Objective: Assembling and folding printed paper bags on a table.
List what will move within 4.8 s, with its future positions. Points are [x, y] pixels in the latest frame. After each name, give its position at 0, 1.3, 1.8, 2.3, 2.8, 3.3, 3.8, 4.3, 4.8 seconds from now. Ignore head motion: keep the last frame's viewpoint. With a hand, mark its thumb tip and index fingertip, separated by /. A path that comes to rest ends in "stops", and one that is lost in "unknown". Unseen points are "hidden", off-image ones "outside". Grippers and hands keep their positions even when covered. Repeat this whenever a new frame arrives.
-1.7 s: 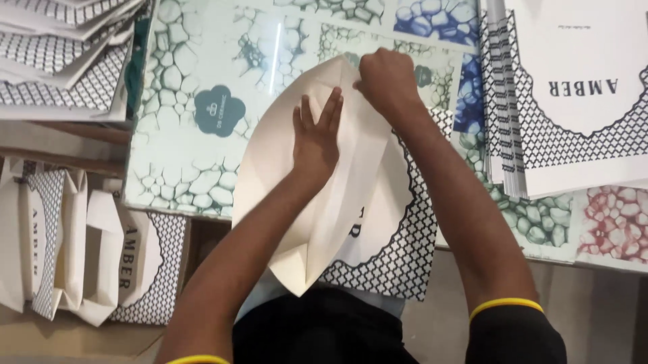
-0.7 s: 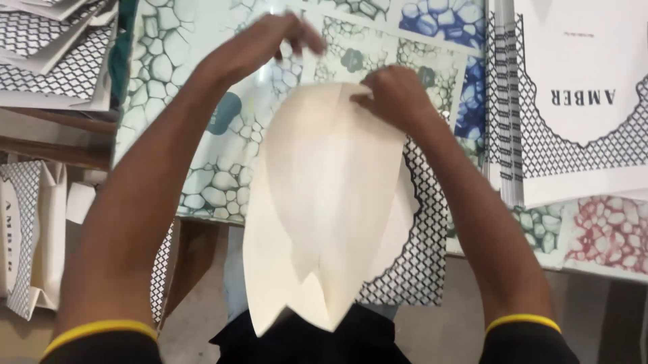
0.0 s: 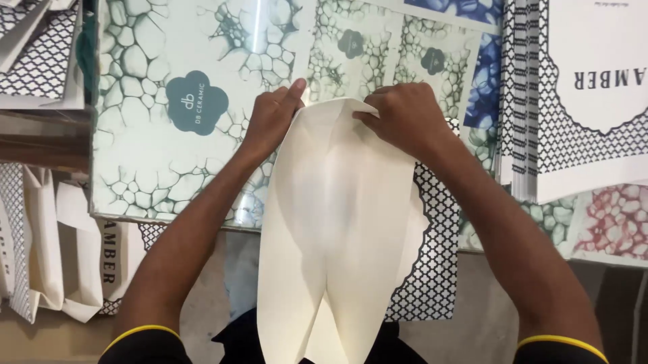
white AMBER paper bag with black lattice print: [349, 217] [347, 217] [348, 219] [353, 212] [352, 204] [354, 197] [355, 201] [357, 192] [353, 167]
left hand: [301, 84]/[301, 117] [345, 169]/[357, 114] [341, 165]/[332, 111] [342, 164]/[336, 109] [345, 153]/[342, 99] [350, 142]/[370, 99] [332, 126]/[363, 93] [359, 133]/[341, 82] [337, 190]/[335, 136]
right hand: [358, 117]/[375, 114] [379, 113]/[391, 109] [380, 114]/[388, 109] [382, 109]/[396, 106] [391, 103]/[403, 104] [392, 98]/[402, 97] [373, 96]/[370, 91] [379, 93]/[371, 82] [378, 66]/[380, 42]

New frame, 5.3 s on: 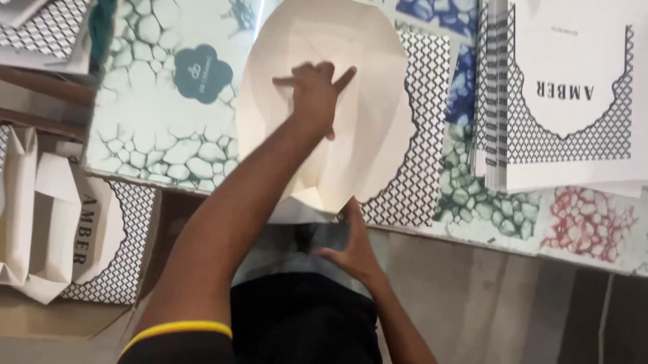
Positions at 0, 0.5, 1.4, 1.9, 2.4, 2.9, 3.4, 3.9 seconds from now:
white AMBER paper bag with black lattice print: [344, 116] [347, 116] [352, 120] [351, 117] [365, 123] [370, 115] [355, 120] [356, 122]
left hand: [328, 140]/[351, 67] [316, 247]/[330, 192] [300, 206]/[278, 161] [314, 219]/[324, 193] [316, 215]/[330, 178] [311, 218]/[320, 186] [297, 214]/[295, 214] [287, 198]/[288, 197]
right hand: [323, 243]/[350, 190] [330, 208]/[328, 197] [344, 216]/[340, 205] [342, 212]/[340, 200] [349, 216]/[346, 200] [345, 214]/[345, 215] [347, 210]/[347, 216] [344, 203]/[337, 203]

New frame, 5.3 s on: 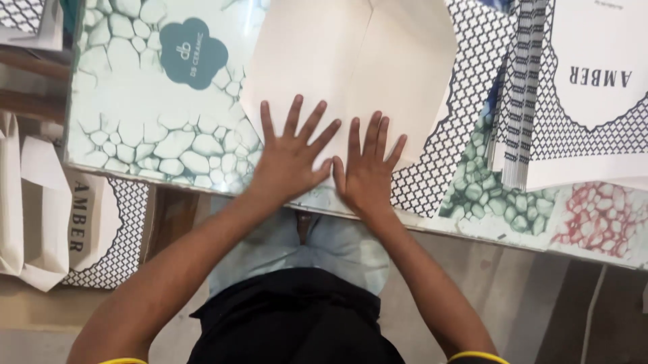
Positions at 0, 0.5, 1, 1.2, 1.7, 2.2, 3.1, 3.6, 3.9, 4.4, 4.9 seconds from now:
white AMBER paper bag with black lattice print: [370, 96] [365, 104] [341, 147] [344, 142] [350, 142] [346, 142] [344, 135] [339, 140] [343, 135] [346, 123] [376, 122]
left hand: [336, 159]/[342, 118] [332, 175]/[350, 143] [345, 74]/[365, 11] [335, 54]/[355, 17] [340, 72]/[351, 19] [339, 63]/[350, 13] [304, 49]/outside [229, 136]/[187, 115] [259, 209]/[244, 200] [262, 185]/[240, 179] [280, 169]/[287, 125]
right hand: [337, 154]/[360, 115] [393, 36]/outside [382, 45]/[374, 22] [382, 56]/[377, 21] [362, 90]/[382, 34] [357, 92]/[379, 31] [356, 92]/[383, 28] [327, 71]/[351, 23] [323, 71]/[315, 25] [302, 41]/outside [325, 20]/[329, 1]

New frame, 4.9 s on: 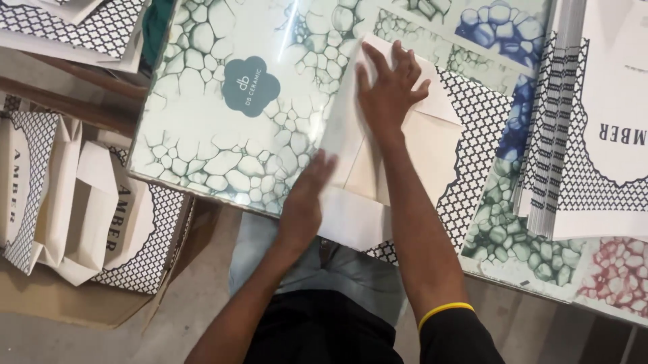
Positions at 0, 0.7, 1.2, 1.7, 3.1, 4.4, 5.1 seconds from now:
white AMBER paper bag with black lattice print: [405, 157] [405, 155] [404, 172] [414, 161] [364, 174] [376, 132] [361, 161]
left hand: [313, 194]/[325, 154] [347, 144]/[352, 131] outside/[398, 8] [343, 193]/[331, 216] [302, 237]/[311, 209] [344, 201]/[337, 152] [352, 219]/[345, 180]
right hand: [363, 65]/[368, 49] [365, 85]/[375, 48] [380, 93]/[386, 58] [386, 87]/[396, 54] [435, 127]/[431, 116] [314, 171]/[336, 110] [364, 122]/[397, 85]

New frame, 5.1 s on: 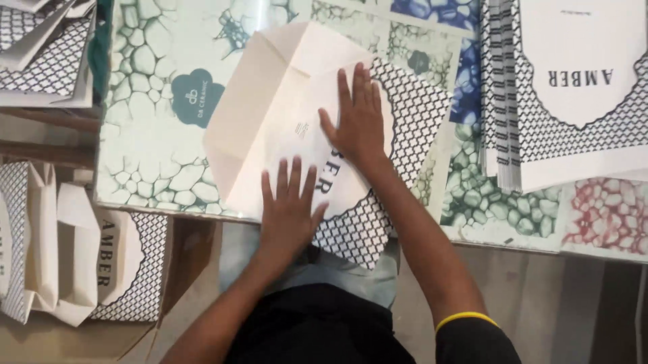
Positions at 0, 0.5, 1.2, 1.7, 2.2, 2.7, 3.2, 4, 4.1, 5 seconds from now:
white AMBER paper bag with black lattice print: [326, 147] [323, 161] [199, 174] [136, 214] [63, 261] [87, 256] stops
white AMBER paper bag with black lattice print: [582, 73] [582, 73] [582, 73] [599, 79] [402, 110] [303, 104] [310, 110] [312, 102] [308, 112] [300, 103]
left hand: [325, 204]/[311, 166] [325, 245]/[315, 203] [259, 258]/[212, 230] unknown
right hand: [323, 108]/[348, 67] [324, 105]/[358, 61] [388, 130]/[391, 108] [500, 138]/[544, 117] [326, 223]/[334, 172] [368, 238]/[382, 185] [374, 200]/[387, 194] [399, 183]/[418, 148] [400, 191]/[416, 157] [328, 242]/[333, 241]

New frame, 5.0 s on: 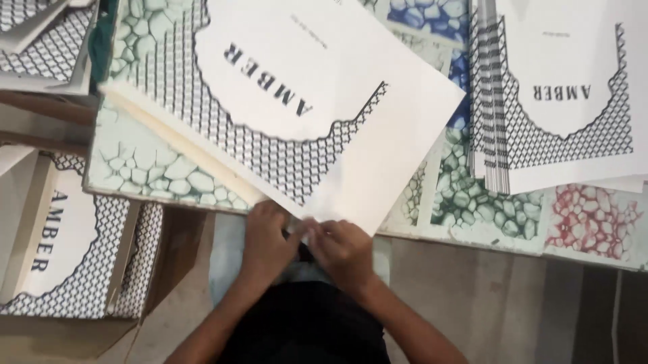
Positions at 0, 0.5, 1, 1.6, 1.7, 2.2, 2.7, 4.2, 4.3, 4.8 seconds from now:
white AMBER paper bag with black lattice print: [289, 86] [278, 85] [263, 88] [333, 80] [352, 69] hidden outside [386, 29] [365, 27] hidden
left hand: [310, 220]/[297, 209] [236, 226]/[233, 195] [206, 210]/[176, 175] [205, 171]/[147, 124] [266, 137]/[209, 71] outside [586, 213]/outside [227, 102]/outside [239, 127]/[159, 21] outside/[578, 310]
right hand: [311, 227]/[316, 227] [411, 123]/[436, 107] [407, 132]/[407, 125] [502, 169]/[488, 159] [475, 187]/[461, 173] [511, 224]/outside [550, 211]/outside [639, 23]/outside [522, 35]/outside [470, 238]/[525, 178]

